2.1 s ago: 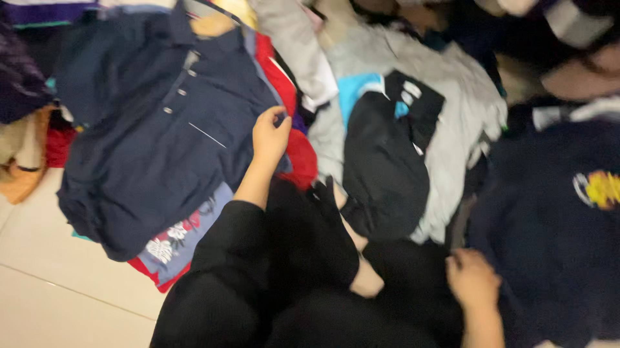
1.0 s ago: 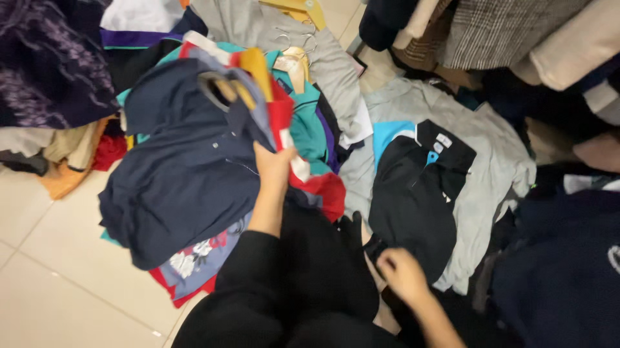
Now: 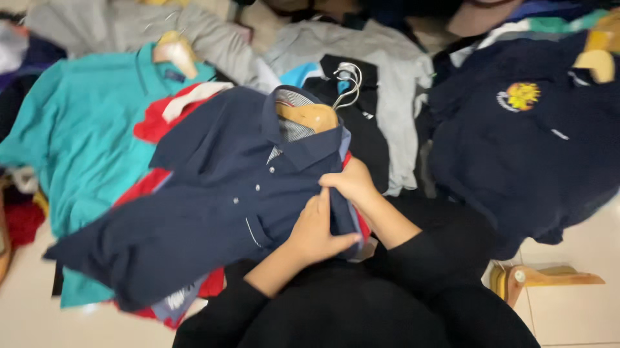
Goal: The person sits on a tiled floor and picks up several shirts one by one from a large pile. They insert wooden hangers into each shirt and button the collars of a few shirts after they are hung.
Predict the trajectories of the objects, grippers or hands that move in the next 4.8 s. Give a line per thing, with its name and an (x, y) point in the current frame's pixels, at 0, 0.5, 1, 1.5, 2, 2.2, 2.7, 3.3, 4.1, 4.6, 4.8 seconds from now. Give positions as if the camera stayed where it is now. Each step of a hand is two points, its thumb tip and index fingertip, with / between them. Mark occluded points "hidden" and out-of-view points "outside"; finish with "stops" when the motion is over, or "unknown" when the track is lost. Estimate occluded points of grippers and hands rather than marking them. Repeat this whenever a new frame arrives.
bunch of hung shirts with navy polo on top: (218, 198) (471, 166) (599, 208) (478, 166) (522, 167) (497, 159) stops
bunch of hung shirts with teal polo on top: (87, 135) (87, 135) (87, 135) (87, 135) (87, 135) (87, 135) (87, 135) (80, 141) (74, 139) (84, 143) (87, 147)
left hand: (357, 247)/(331, 198) (352, 217)/(352, 191) (418, 222)/(425, 208) (411, 192)/(414, 182) (297, 168)/(295, 162) (273, 169)/(268, 161) (228, 183)/(204, 175) (233, 188)/(206, 177) stops
right hand: (325, 187)/(331, 175) outside unknown

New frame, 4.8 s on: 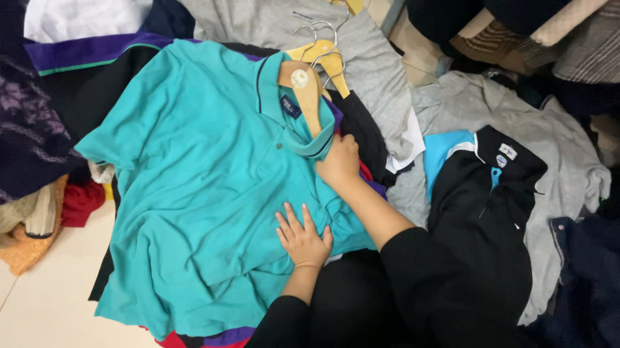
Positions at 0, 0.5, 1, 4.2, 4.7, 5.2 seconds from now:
bunch of hung shirts with teal polo on top: (223, 193) (207, 207) (221, 197) outside outside outside
left hand: (329, 233)/(306, 211) (325, 237)/(307, 217) (329, 233)/(304, 211) outside outside/(600, 339) (454, 316)/(446, 303)
right hand: (326, 168)/(334, 151) (316, 193)/(316, 169) (321, 160)/(343, 140) outside outside outside

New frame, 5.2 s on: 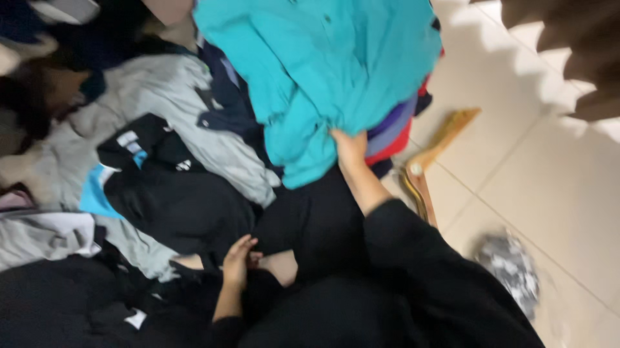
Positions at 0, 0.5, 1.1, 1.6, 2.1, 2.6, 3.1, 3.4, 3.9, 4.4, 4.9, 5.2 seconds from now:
bunch of hung shirts with teal polo on top: (325, 72) (361, 95) (336, 60) (326, 85) stops
bunch of hung T-shirts with black one on top: (63, 304) (63, 304) (63, 304) (63, 304) (63, 304) outside (21, 329) outside outside outside outside outside
left hand: (252, 247)/(252, 240) (249, 261)/(255, 256) (251, 268)/(256, 263) (140, 304)/(139, 296) outside outside (84, 338)/(55, 347) (85, 337)/(57, 346) (90, 337)/(68, 344) (87, 337)/(61, 346) (93, 332)/(66, 342) (95, 332)/(65, 342)
right hand: (330, 136)/(352, 123) (436, 98)/(464, 80) (324, 119)/(342, 84) (316, 148)/(337, 125) (139, 274)/(129, 260) (36, 293)/(47, 281) outside outside outside outside outside (4, 318)/outside

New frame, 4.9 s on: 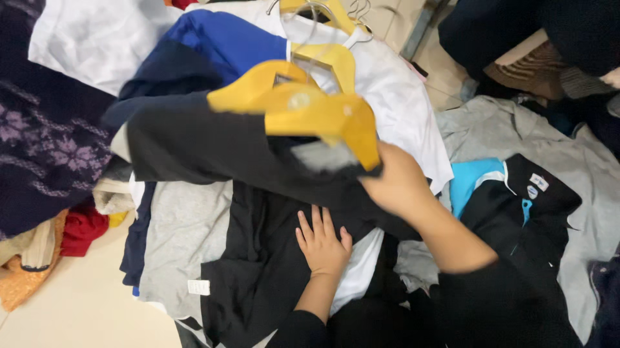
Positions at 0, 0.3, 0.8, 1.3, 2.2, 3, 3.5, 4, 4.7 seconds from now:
bunch of hung T-shirts with black one on top: (271, 184) (280, 175) (261, 210) outside outside outside outside outside (552, 331)
left hand: (345, 237)/(327, 213) (345, 238)/(328, 214) (335, 240)/(330, 229) (328, 293)/(307, 260) outside outside outside unknown
right hand: (360, 181)/(363, 159) (354, 155)/(371, 130) (334, 258)/(341, 209) outside outside outside outside unknown

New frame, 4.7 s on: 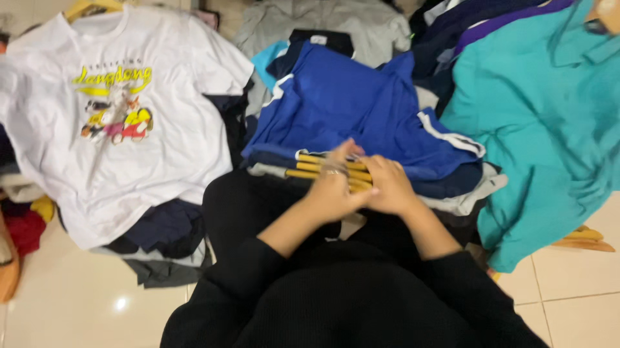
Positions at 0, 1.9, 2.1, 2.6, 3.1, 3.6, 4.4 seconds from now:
bunch of hung shirts with teal polo on top: (538, 126) (538, 126) (538, 126) (538, 126) (538, 126) outside (606, 209)
bunch of hung T-shirts with black one on top: (358, 126) outside (614, 59) (560, 58) (510, 119) stops
left hand: (376, 201)/(352, 147) (565, 138)/(560, 127) (505, 168)/(493, 123) (487, 208)/(494, 199) (401, 217)/(415, 202) (369, 219)/(386, 204) (326, 218)/(330, 212)
right hand: (359, 204)/(361, 166) outside outside outside (578, 255)/(587, 257) (507, 246)/(542, 247) (548, 204)/(562, 196)

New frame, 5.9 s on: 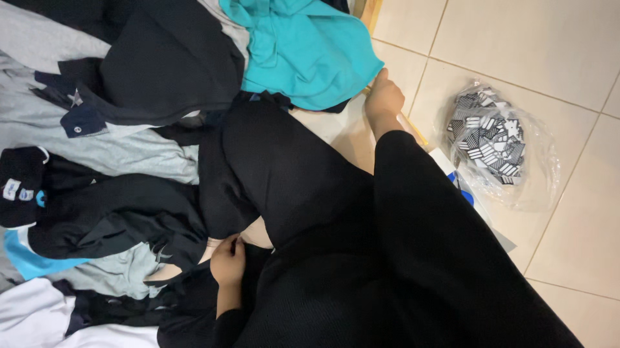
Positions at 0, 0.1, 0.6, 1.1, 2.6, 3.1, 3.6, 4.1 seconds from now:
black polo with light blue sleeve: (107, 217) (107, 217) (107, 217) (107, 217) (141, 193) (167, 213) (181, 186) (168, 206)
stack of wooden hangers: (378, 72) (379, 72) (412, 58) (399, 61) (330, 128) stops
single wooden hanger: hidden hidden hidden hidden (259, 164) (261, 151) (270, 142) (280, 130)
left hand: (240, 243)/(239, 240) (240, 244)/(240, 241) (241, 245)/(241, 241) (242, 244)/(240, 241) (215, 252)/(212, 255) (163, 277)/(164, 273) (83, 224)/(86, 228) (119, 284)/(77, 277)
right hand: (377, 97)/(381, 85) (375, 100)/(383, 83) (408, 106)/(427, 89) (408, 105)/(414, 76) (299, 193)/(313, 174) (295, 177)/(301, 156) (288, 158)/(309, 156) (293, 145)/(302, 141)

